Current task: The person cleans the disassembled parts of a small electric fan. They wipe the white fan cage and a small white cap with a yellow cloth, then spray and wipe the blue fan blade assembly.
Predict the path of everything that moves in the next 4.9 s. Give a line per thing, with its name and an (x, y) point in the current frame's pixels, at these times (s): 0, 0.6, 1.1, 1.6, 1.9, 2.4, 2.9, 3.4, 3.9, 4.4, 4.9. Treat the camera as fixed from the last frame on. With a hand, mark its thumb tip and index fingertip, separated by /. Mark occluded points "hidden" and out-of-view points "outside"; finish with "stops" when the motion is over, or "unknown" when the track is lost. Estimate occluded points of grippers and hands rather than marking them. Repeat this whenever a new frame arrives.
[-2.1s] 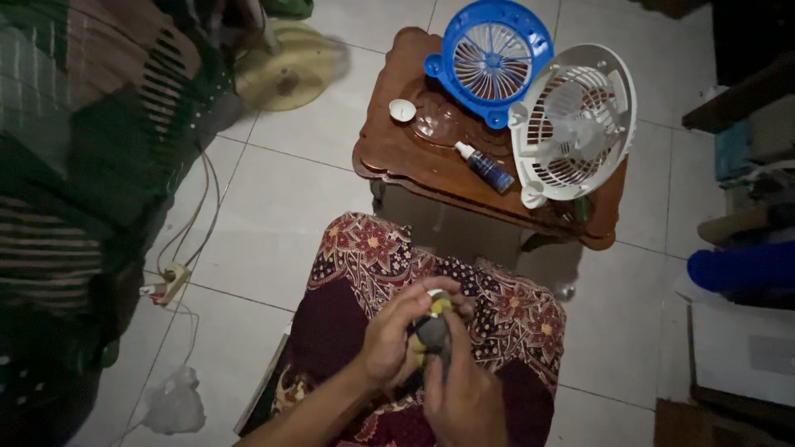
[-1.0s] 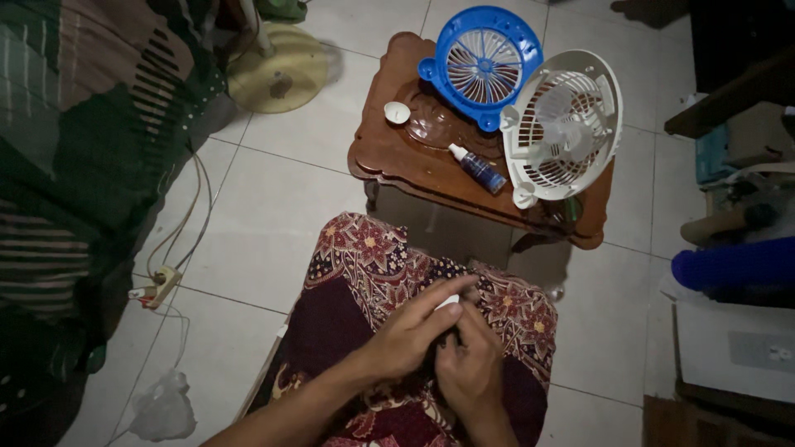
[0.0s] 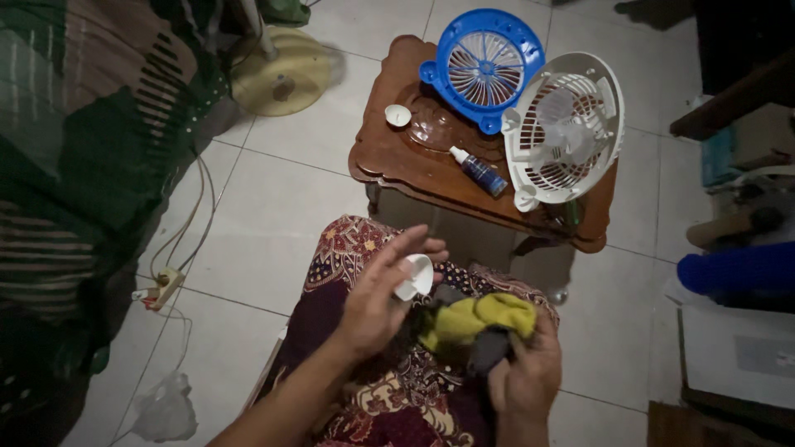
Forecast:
small white plastic cap: (415, 277) (437, 301) (435, 296) (434, 218) (441, 181) (444, 161) (433, 145) stops
small white plastic cap: (397, 115) (397, 115) (397, 115) (397, 115) (397, 115) (402, 117) (403, 126) (428, 188) (415, 194) (409, 193) (424, 233)
yellow and grey cloth: (478, 325) (456, 318) (452, 328) (434, 300) (441, 281) (443, 242) (441, 240) (435, 281) (429, 325) stops
small blue spray bottle: (481, 173) (481, 173) (481, 173) (481, 173) (481, 173) (481, 173) (481, 173) (481, 173) (474, 176) (478, 260) (465, 298)
left hand: (410, 265)/(425, 231) (417, 267)/(459, 261) (419, 260)/(458, 269) (417, 201)/(434, 206) (432, 177)/(442, 182) (401, 123)/(387, 113) (407, 136)/(397, 136) (429, 198)/(441, 197) (405, 188)/(432, 193) (388, 179)/(426, 184) (398, 212)/(442, 212)
right hand: (510, 328)/(514, 302) (460, 340)/(468, 296) (453, 331)/(461, 300) (453, 241)/(435, 246) (448, 209)/(445, 221) (454, 180)/(460, 195) (458, 219)/(450, 225) (438, 309)/(430, 303) (467, 184)/(476, 162) (475, 243)/(483, 213) (446, 291)/(475, 235)

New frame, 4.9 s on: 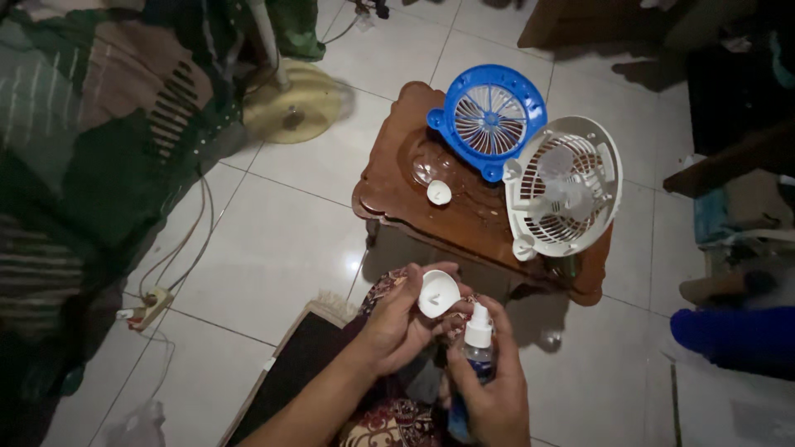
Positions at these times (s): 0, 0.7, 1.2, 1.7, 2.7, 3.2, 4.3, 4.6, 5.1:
small white plastic cap: (437, 294) (441, 308) (445, 311) (428, 315) (425, 328) (402, 282) (418, 216) (423, 244) (428, 306)
yellow and grey cloth: (426, 379) (426, 379) (426, 379) (426, 379) (426, 379) (426, 379) (426, 379) (419, 367) (445, 369)
small blue spray bottle: (472, 363) (459, 368) (460, 372) (468, 383) (466, 387) (466, 329) (503, 219) stops
left hand: (408, 264)/(451, 267) (415, 273)/(455, 269) (417, 275)/(458, 273) (417, 270)/(438, 289) (433, 304)/(442, 310) (395, 259)/(416, 272) (397, 218)/(420, 222) (398, 236)/(426, 241) (402, 282)/(433, 281)
right hand: (452, 351)/(484, 295) (438, 344)/(469, 296) (435, 361)/(461, 310) (446, 369)/(481, 316) (443, 373)/(476, 319) (462, 308)/(483, 274) (448, 304)/(447, 307) (423, 348)/(423, 322) (475, 400)/(471, 384)

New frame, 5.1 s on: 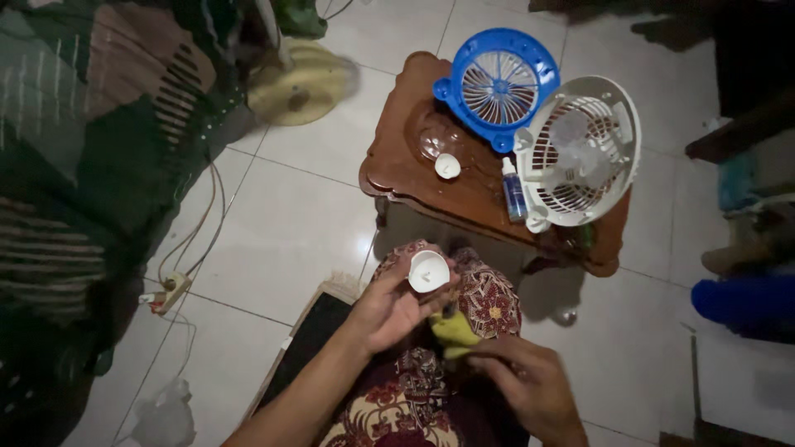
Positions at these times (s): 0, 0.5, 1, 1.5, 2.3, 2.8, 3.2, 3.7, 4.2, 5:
small white plastic cap: (429, 272) (470, 304) (468, 314) (471, 318) (476, 325) (468, 306) (461, 306) hidden hidden (443, 318)
yellow and grey cloth: (455, 338) (518, 336) (515, 329) (489, 315) (487, 328) (475, 323) (459, 333) (452, 333) (449, 323) (452, 343)
left hand: (405, 252)/(436, 249) (440, 281)/(481, 276) (446, 294)/(474, 287) (446, 297)/(479, 318) (477, 331)/(485, 306) (454, 294)/(459, 318) (450, 281)/(452, 330) (446, 286)/(449, 317) (437, 271)/(436, 315) (434, 317)/(459, 304)
right hand: (484, 365)/(479, 350) (537, 349)/(566, 335) (542, 328)/(534, 317) (456, 357)/(469, 341) (472, 339)/(470, 320) (460, 354)/(471, 327) (432, 374)/(472, 336) (446, 365)/(456, 325) (446, 366)/(454, 326) (460, 370)/(441, 335)

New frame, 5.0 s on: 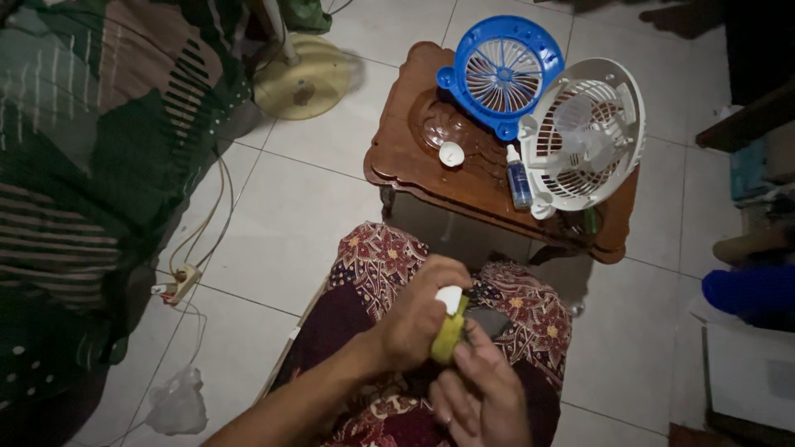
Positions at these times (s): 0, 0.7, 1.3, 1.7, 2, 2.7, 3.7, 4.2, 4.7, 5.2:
small white plastic cap: (448, 299) (443, 295) (439, 296) (439, 292) (440, 288) (434, 290) (471, 264) (470, 201) (510, 74) outside
yellow and grey cloth: (457, 329) (458, 320) (442, 328) (433, 317) (448, 331) (510, 312) (513, 262) (501, 189) (555, 75) outside
left hand: (439, 298)/(464, 287) (440, 304)/(466, 265) (423, 287)/(450, 292) (422, 265)/(426, 310) (443, 289)/(451, 277) (401, 245)/(452, 269) (457, 237)/(468, 224) (470, 172)/(474, 185) (505, 28)/(535, 46) outside
right hand: (465, 350)/(446, 318) (438, 355)/(457, 309) (436, 343)/(449, 318) (436, 350)/(452, 316) (427, 344)/(440, 324) (533, 342)/(529, 310) (484, 269)/(509, 257) (496, 214)/(503, 203) (530, 115)/(539, 91) outside

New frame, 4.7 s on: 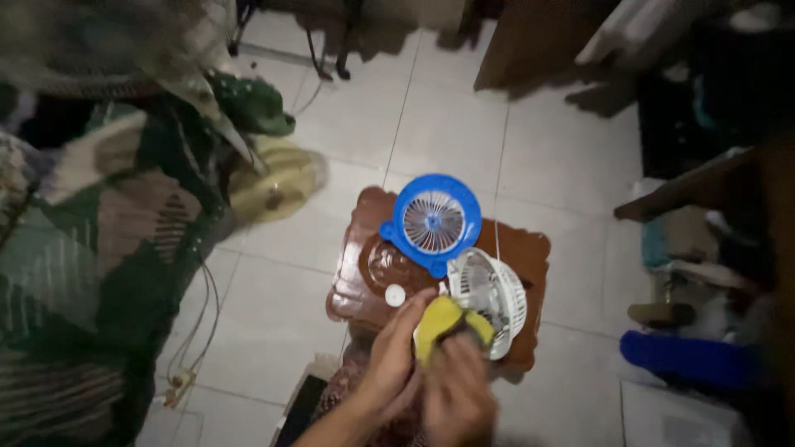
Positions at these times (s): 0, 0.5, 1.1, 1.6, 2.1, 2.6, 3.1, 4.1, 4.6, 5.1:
small white plastic cap: (417, 333) (419, 320) (421, 289) (488, 304) (556, 321) (498, 281) (521, 318) (390, 352) (395, 342) (402, 352)
yellow and grey cloth: (450, 327) (450, 280) (457, 311) (468, 267) (565, 353) (557, 339) (545, 362) (390, 405) (405, 391) (420, 335)
left hand: (412, 303)/(438, 297) (402, 279)/(442, 233) (366, 223)/(460, 199) (493, 298)/(487, 200) (550, 343)/(540, 306) (481, 330)/(492, 305) (500, 341)/(512, 325) (406, 413)/(409, 361) (350, 370)/(389, 334) (376, 378)/(393, 352)
right hand: (433, 359)/(438, 342) (461, 344)/(455, 305) (424, 365)/(424, 339) (520, 268)/(492, 271) (614, 223)/(583, 236) (583, 314)/(586, 250) (591, 275)/(558, 256) (418, 278)/(416, 291) (465, 221)/(428, 247) (447, 254)/(414, 266)

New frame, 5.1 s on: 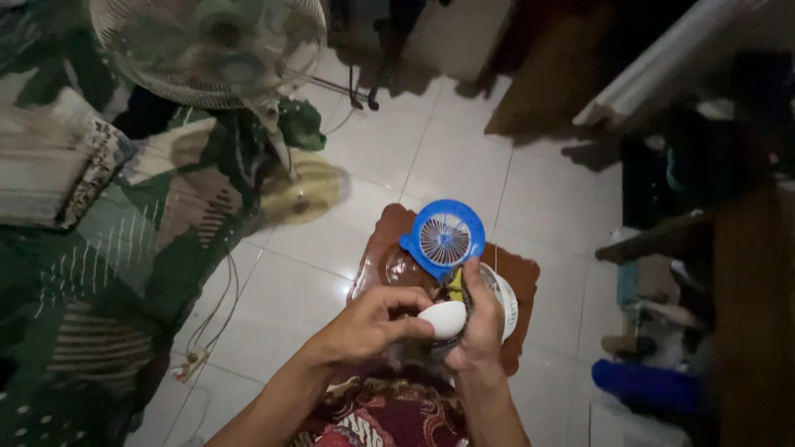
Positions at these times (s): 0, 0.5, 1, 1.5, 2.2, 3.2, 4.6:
small white plastic cap: (442, 319) (419, 346) (405, 298) (402, 283) (397, 265) (403, 258) hidden
yellow and grey cloth: (455, 310) (444, 365) (429, 349) (406, 326) (405, 318) (442, 277) hidden
small blue spray bottle: hidden (452, 319) (452, 319) (452, 319) (452, 319) (452, 319) (453, 336)
left hand: (429, 330)/(437, 318) (403, 360)/(409, 352) (394, 314)/(401, 304) (395, 295)/(401, 288) (397, 275)/(396, 272) (432, 226)/(417, 218) (377, 234)/(390, 238)
right hand: (477, 262)/(454, 267) (487, 326)/(474, 333) (451, 326)/(442, 328) (420, 312)/(414, 316) (410, 294)/(408, 300) (425, 276)/(431, 269) (444, 330)/(453, 306)

